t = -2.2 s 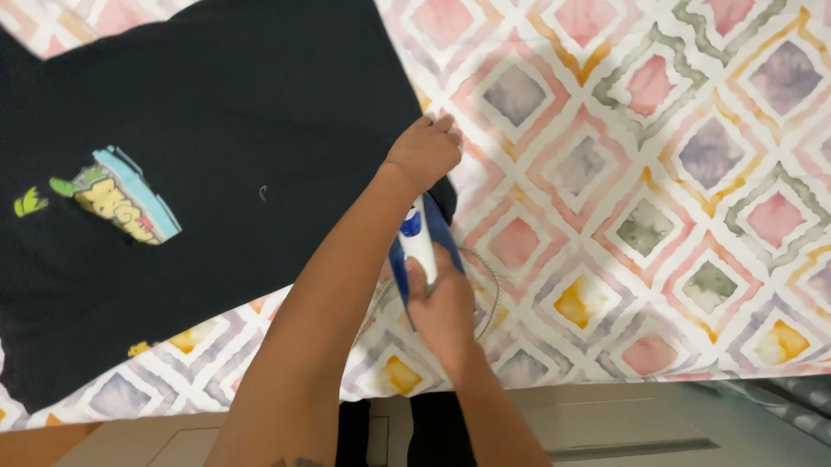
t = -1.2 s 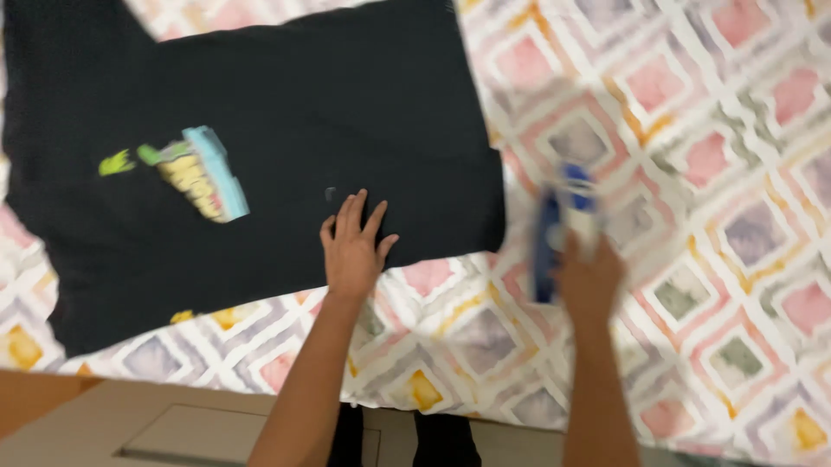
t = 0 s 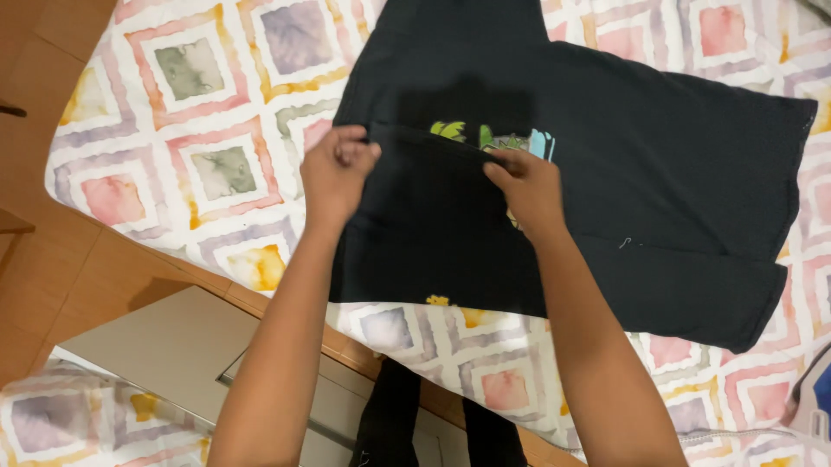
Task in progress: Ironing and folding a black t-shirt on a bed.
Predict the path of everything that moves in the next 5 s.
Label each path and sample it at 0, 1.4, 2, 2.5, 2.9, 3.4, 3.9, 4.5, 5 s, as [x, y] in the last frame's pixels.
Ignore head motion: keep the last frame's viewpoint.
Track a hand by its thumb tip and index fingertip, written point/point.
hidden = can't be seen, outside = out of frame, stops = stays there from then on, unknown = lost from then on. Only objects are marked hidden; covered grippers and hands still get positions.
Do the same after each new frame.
black printed t-shirt: [558, 188] [553, 172] [561, 184] stops
blue and white iron: [818, 396] [818, 396] [818, 396] [818, 396] outside outside [642, 341] [369, 309] [391, 343]
left hand: [375, 152]/[360, 135] [369, 215]/[347, 196] [522, 239]/[502, 200] [722, 282]/[710, 240] [780, 279]/[773, 238] [634, 262]/[632, 236] [434, 265]/[406, 257] [384, 299]/[368, 293] [386, 311]/[372, 296]
right hand: [488, 172]/[493, 158] [509, 208]/[513, 205] [620, 255]/[643, 241] [785, 321]/[812, 305] outside outside [582, 333]/[601, 300] [409, 297]/[413, 253] [420, 328]/[420, 285]

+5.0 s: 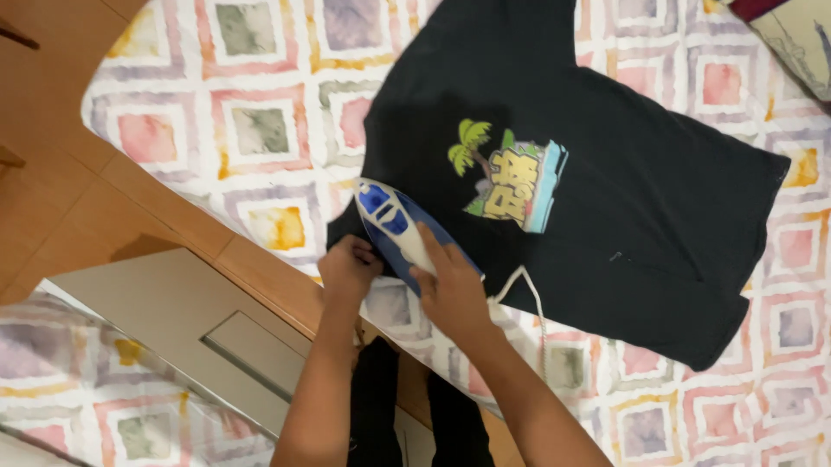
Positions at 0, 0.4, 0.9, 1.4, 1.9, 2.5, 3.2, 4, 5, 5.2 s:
black printed t-shirt: [558, 197] [558, 197] [558, 197] [558, 197] [558, 197] [569, 171] [547, 166] [562, 219] [557, 228] [558, 227]
blue and white iron: [409, 237] [534, 240] [506, 250] [720, 323] [805, 369] [781, 369] stops
left hand: [379, 266]/[368, 250] [379, 253]/[366, 242] [457, 240]/[438, 201] [474, 238]/[454, 198] [535, 185]/[513, 149] [470, 58]/[455, 26] outside [404, 105]/[389, 102] [399, 192]/[383, 183] [399, 197]/[382, 192]
right hand: [419, 270]/[427, 225] [555, 265]/[576, 231] [534, 292]/[557, 255] [733, 345]/[780, 332] [801, 355]/outside [767, 183]/[797, 181] [806, 101]/outside [802, 300]/[807, 299] [510, 164]/[514, 169] [505, 169]/[516, 168]

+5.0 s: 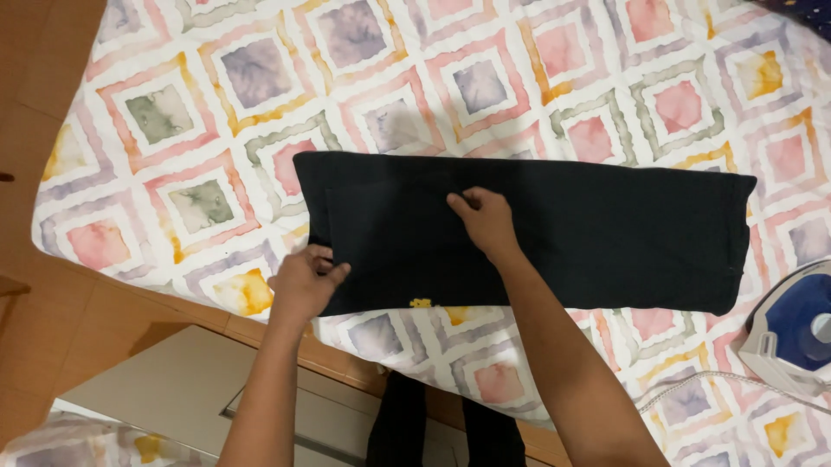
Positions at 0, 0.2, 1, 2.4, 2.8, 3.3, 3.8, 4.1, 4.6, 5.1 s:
black printed t-shirt: [526, 236] [527, 234] [473, 216] [498, 232] stops
blue and white iron: [795, 327] [795, 327] [795, 327] [668, 304] [504, 230] [509, 236] [661, 246] [697, 250] [793, 269] outside
left hand: [346, 265]/[329, 259] [350, 267]/[332, 265] [507, 258]/[511, 237] [469, 230]/[461, 192] [461, 260]/[458, 203] [471, 259]/[462, 208] [501, 252]/[490, 204] [584, 262]/[583, 214] [615, 270]/[622, 220] [710, 287]/[714, 282]
right hand: [451, 198]/[459, 197] [449, 202]/[461, 196] [705, 251]/[733, 251] [703, 315]/[683, 311] [509, 229]/[507, 235] [515, 232]/[516, 244] [682, 234]/[664, 251] [718, 240]/[703, 256] [822, 264]/[797, 279] outside

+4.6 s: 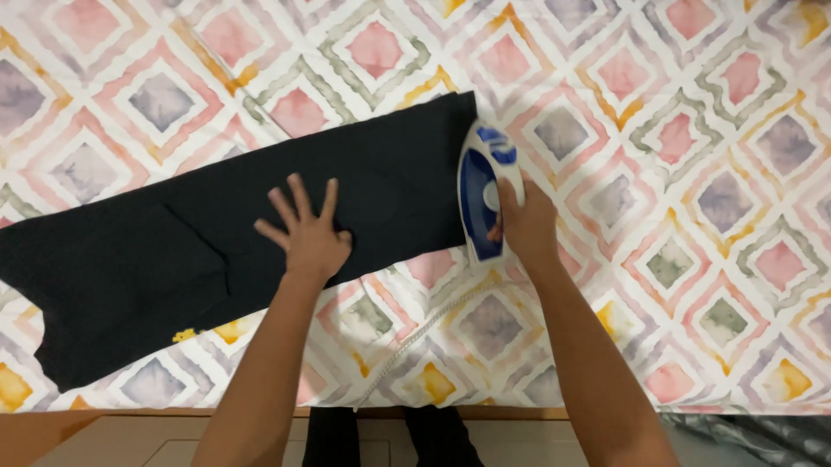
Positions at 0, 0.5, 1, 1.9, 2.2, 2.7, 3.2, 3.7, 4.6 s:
black printed t-shirt: [247, 227] [247, 227] [264, 245] stops
blue and white iron: [490, 191] [561, 204] [556, 206] [551, 213] [558, 212] [376, 199] [421, 168] [456, 174] [126, 333]
left hand: [353, 236]/[340, 184] [462, 226]/[465, 220] [459, 117]/[452, 115] [389, 251]/[386, 232] [381, 236]/[388, 233] [379, 251]/[330, 171] [380, 264]/[326, 177] [377, 261]/[321, 172] [59, 329]/[17, 333]
right hand: [504, 179]/[502, 199] [572, 195]/[565, 212] [553, 205]/[546, 219] [563, 211]/[555, 226] [580, 198]/[567, 218] [385, 199]/[396, 208] [428, 157]/[438, 176] [461, 156]/[467, 175] [133, 332]/[164, 325]

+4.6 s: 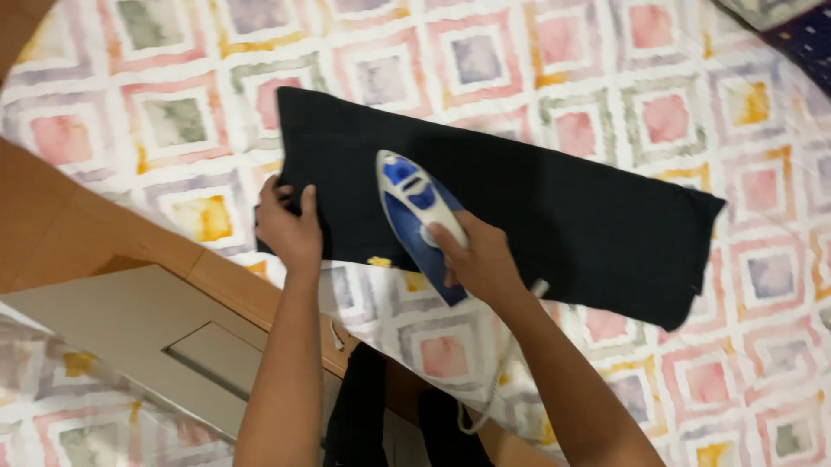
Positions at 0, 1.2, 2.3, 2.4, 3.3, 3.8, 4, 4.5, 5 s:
black printed t-shirt: [487, 210] [487, 210] [487, 210] [487, 210] [487, 210] [487, 210] [487, 210] [507, 217] [526, 206]
blue and white iron: [422, 224] [261, 176] [369, 163] [387, 152] [702, 293] outside outside stops
left hand: [313, 191]/[284, 177] [267, 207]/[259, 199] [352, 199]/[345, 160] [365, 203]/[354, 158] [396, 209]/[379, 166] [619, 257]/[616, 214] [694, 273]/[707, 239] [653, 190]/[662, 167] [615, 157]/[635, 146]
right hand: [435, 227]/[438, 234] [275, 179]/[291, 196] [384, 168]/[390, 186] [407, 154]/[411, 176] [736, 291]/[702, 312] outside outside [656, 284]/[648, 292] [644, 278]/[666, 268]

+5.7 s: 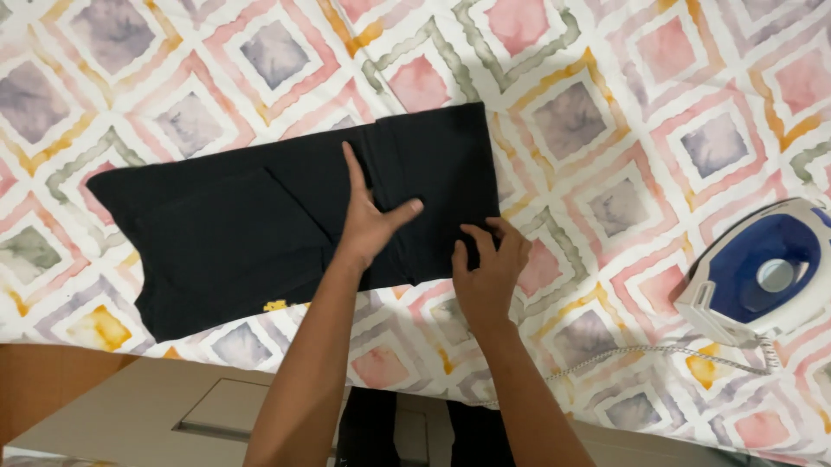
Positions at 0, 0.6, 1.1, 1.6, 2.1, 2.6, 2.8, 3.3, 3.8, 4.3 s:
black printed t-shirt: [312, 214] [302, 218] [278, 219] [282, 214] [284, 224] stops
blue and white iron: [763, 272] [763, 272] [763, 272] [763, 272] [763, 272] [754, 264] [731, 292] [444, 264] [445, 297] [371, 280]
left hand: [414, 205]/[342, 143] [382, 217]/[352, 153] [340, 231]/[300, 167] [336, 223]/[291, 159] [403, 194]/[375, 149] [449, 208]/[421, 158] [463, 200]/[438, 147] [415, 276]/[398, 230] [410, 273]/[393, 230] [339, 284]/[304, 271]
right hand: [457, 244]/[464, 226] [453, 247]/[458, 226] [446, 228]/[464, 229] [457, 221]/[473, 232] [473, 237]/[494, 200] [772, 276]/[830, 264] [756, 293]/[801, 265] [448, 254]/[481, 210] [461, 280]/[496, 239] [402, 267]/[433, 220]

